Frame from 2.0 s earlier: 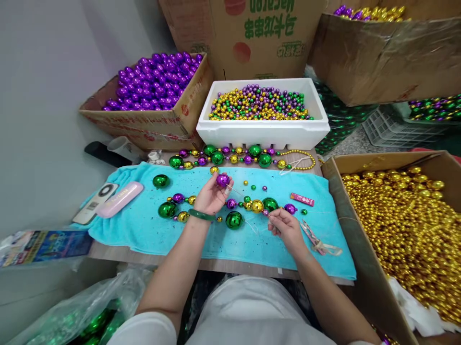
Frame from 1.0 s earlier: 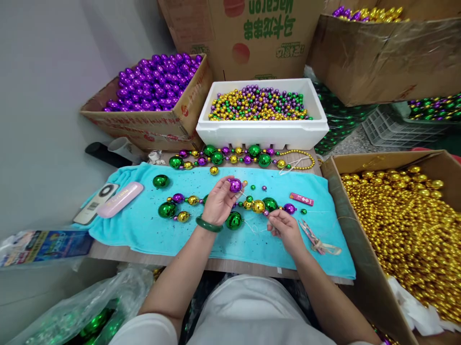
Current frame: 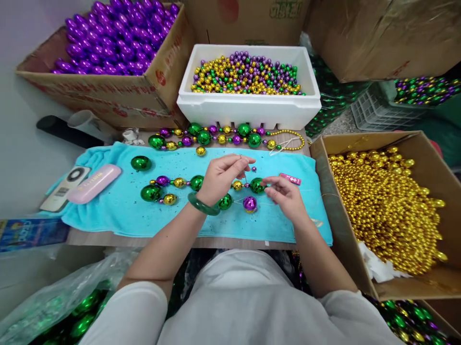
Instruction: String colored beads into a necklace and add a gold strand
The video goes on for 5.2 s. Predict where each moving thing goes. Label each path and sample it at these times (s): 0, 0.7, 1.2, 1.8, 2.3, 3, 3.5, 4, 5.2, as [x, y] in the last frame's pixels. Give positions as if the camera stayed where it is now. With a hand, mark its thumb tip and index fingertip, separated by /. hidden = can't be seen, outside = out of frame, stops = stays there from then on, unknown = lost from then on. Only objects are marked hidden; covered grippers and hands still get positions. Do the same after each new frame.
medium purple bead: [250, 204] [266, 202] [258, 209] [262, 210] stops
small gold bead: [234, 162] [234, 162] [234, 162] [231, 157] [228, 153] [226, 152] [242, 163] [262, 185] [251, 197]
large green bead: [140, 163] [140, 163] [140, 163] [140, 163] [140, 163] [140, 163] [140, 163] [140, 159] [198, 168]
long needle with white thread: [245, 172] [285, 138] [399, 98] [276, 163] [253, 177] [246, 178] [249, 176] [247, 173] [234, 184]
left hand: [249, 158]/[255, 162] [268, 207]/[271, 189] [273, 215]/[270, 219] [240, 162]/[242, 163] [227, 150]/[230, 150] [222, 151]/[227, 149] [216, 148]/[217, 149] [157, 156]/[145, 154] [189, 162]/[203, 160]
right hand: [264, 188]/[262, 183] [272, 186]/[272, 187] [336, 170]/[334, 173] [279, 187]/[280, 188] [265, 194]/[265, 197] [260, 196]/[260, 199] [262, 194]/[262, 196] [264, 190]/[265, 192] [255, 202]/[256, 205]

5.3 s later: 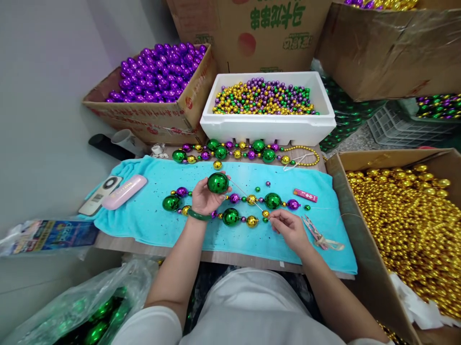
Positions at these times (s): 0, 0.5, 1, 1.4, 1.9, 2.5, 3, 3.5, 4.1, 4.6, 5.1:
small gold bead: [266, 215] [265, 215] [265, 215] [265, 213] [269, 212] [292, 203] [295, 203] [286, 204] [285, 204] [285, 203] [282, 206]
large green bead: [218, 183] [216, 181] [219, 182] [234, 190] [248, 193] [286, 189] [289, 189] [279, 192] [278, 191] [277, 193] [277, 196]
small purple bead: [268, 183] [268, 183] [268, 183] [268, 183] [268, 183] [268, 183] [262, 173] [254, 160] [256, 165] [254, 161] [270, 185]
long needle with white thread: [249, 198] [248, 199] [248, 202] [252, 203] [257, 204] [278, 177] [280, 177] [269, 181] [268, 182] [268, 183] [268, 186]
left hand: [210, 176]/[222, 174] [209, 174]/[222, 173] [212, 176]/[225, 173] [231, 192]/[239, 177] [245, 201]/[252, 182] [252, 189]/[255, 184] [272, 181]/[273, 180] [253, 157]/[258, 157] [256, 160]/[259, 160] [254, 159]/[257, 158] [269, 185]/[272, 179]
right hand: [270, 219]/[271, 222] [269, 219]/[270, 222] [269, 219]/[270, 221] [269, 216]/[269, 219] [271, 215]/[273, 217] [293, 206]/[293, 207] [297, 206]/[296, 208] [290, 207]/[290, 210] [288, 206]/[289, 209] [287, 206]/[288, 210] [283, 208]/[284, 208]

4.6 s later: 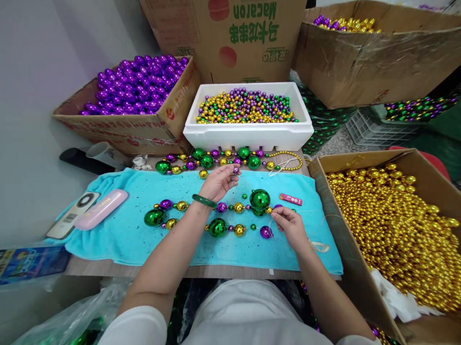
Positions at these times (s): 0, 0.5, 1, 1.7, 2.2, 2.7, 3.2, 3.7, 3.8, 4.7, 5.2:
small gold bead: [269, 210] [267, 213] [268, 215] [260, 219] [262, 219] [259, 221] [259, 219] [264, 220] [267, 219] hidden hidden
large green bead: [260, 200] [260, 203] [259, 205] [251, 209] [254, 209] [250, 211] [250, 210] [255, 209] [258, 209] [263, 225] [269, 222]
small purple bead: [236, 170] [252, 193] [252, 194] [240, 201] [243, 198] [238, 202] [238, 200] [244, 200] [247, 200] hidden hidden
medium gold bead: [204, 174] [204, 174] [204, 173] [214, 177] [221, 180] [218, 179] [219, 180] [232, 186] [234, 187] [259, 216] [274, 214]
long needle with white thread: [252, 191] [253, 194] [252, 194] [241, 200] [244, 200] [240, 203] [240, 202] [247, 201] [249, 202] [272, 190] [266, 185]
left hand: [236, 168]/[239, 167] [251, 193]/[255, 187] [208, 174]/[207, 172] [210, 170]/[215, 168] [218, 177]/[220, 173] [212, 173]/[219, 176] [213, 175]/[218, 177] [231, 190]/[229, 180] [234, 192]/[232, 182] [271, 194]/[274, 195] [252, 188]/[254, 187]
right hand: [271, 213]/[273, 216] [267, 215]/[269, 215] [267, 217]/[271, 217] [261, 222]/[263, 222] [262, 222]/[265, 222] [260, 225]/[262, 225] [260, 224]/[263, 223] [265, 222]/[268, 221] [267, 222]/[271, 220] [273, 210]/[269, 201] [278, 207]/[277, 207]

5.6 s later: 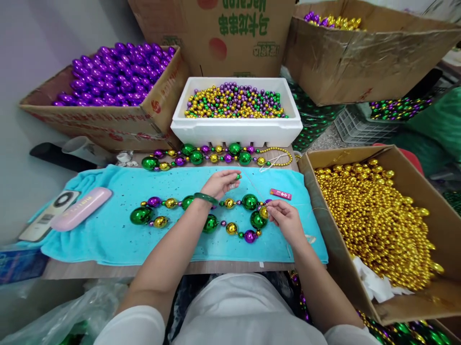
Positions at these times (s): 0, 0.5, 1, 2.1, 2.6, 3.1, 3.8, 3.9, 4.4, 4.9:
large green bead: [258, 219] [257, 222] [256, 223] [236, 282] outside [176, 235] stops
medium gold bead: [264, 212] [262, 214] hidden [265, 224] [247, 230] [165, 238] stops
small green bead: [238, 176] [227, 168] [261, 207] [268, 233] [261, 236] [178, 229] stops
multicolored bead necklace: [195, 214] [195, 214] [195, 214] [187, 231] [185, 223] [176, 208] [179, 207] [178, 207] [175, 201] [179, 200]
long needle with white thread: [254, 190] [245, 188] [246, 191] hidden [322, 200] [319, 191] [389, 168] [380, 169] [440, 183] [342, 162]
left hand: [238, 177]/[241, 175] [225, 167]/[228, 163] [247, 181]/[246, 183] [252, 257]/[249, 217] [188, 233]/[191, 226] unknown
right hand: [266, 206]/[266, 208] [263, 208]/[264, 210] [256, 210]/[256, 200] [294, 203]/[298, 206] [389, 212]/[401, 219] [310, 209]/[315, 211] [341, 209]/[347, 211] [341, 208]/[346, 210] [390, 209]/[395, 213] [319, 215]/[321, 217]

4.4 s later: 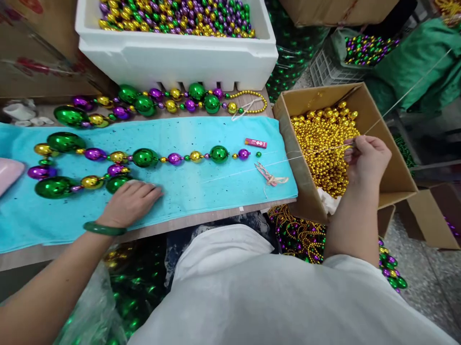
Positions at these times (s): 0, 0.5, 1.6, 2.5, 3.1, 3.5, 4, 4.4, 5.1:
long needle with white thread: [409, 91] [333, 26] [241, 160] [228, 165] [228, 165] hidden hidden hidden hidden
gold bead strand: hidden hidden hidden hidden hidden [363, 156] [340, 170] [309, 174] [327, 160]
left hand: [160, 196]/[161, 194] [222, 180]/[225, 169] [174, 192]/[172, 195] [183, 169]/[181, 159] [217, 173]/[217, 164] [259, 180]/[258, 176] [296, 145]/[297, 141] [281, 148]/[283, 149] [357, 135]/[342, 141]
right hand: [354, 138]/[358, 140] [295, 142]/[296, 145] [272, 145]/[269, 148] [297, 155]/[293, 158] [308, 159]/[305, 161] [365, 122]/[374, 127] [284, 97]/[298, 102] [286, 96]/[294, 99] [336, 170]/[330, 167]

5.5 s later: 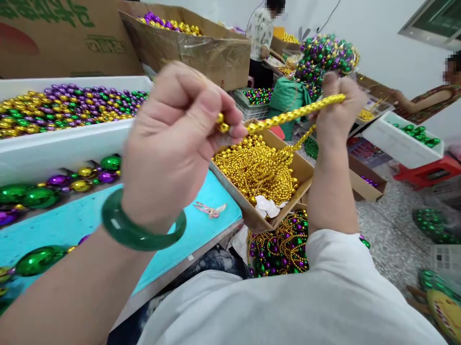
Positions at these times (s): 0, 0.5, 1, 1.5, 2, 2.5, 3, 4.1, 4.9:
gold bead strand: [288, 116] [232, 143] [201, 201] [189, 246] [185, 242] [185, 243] [180, 243] [186, 227] [184, 233]
small thread snips: [209, 210] [209, 210] hidden hidden hidden hidden hidden [216, 178] [198, 190]
left hand: [216, 96]/[216, 109] [150, 124]/[142, 131] [91, 177]/[98, 180] [155, 211]/[159, 213] [165, 216]/[173, 218] [163, 217]/[172, 219] [154, 212]/[162, 212] [153, 219]/[153, 220] [143, 226]/[145, 227]

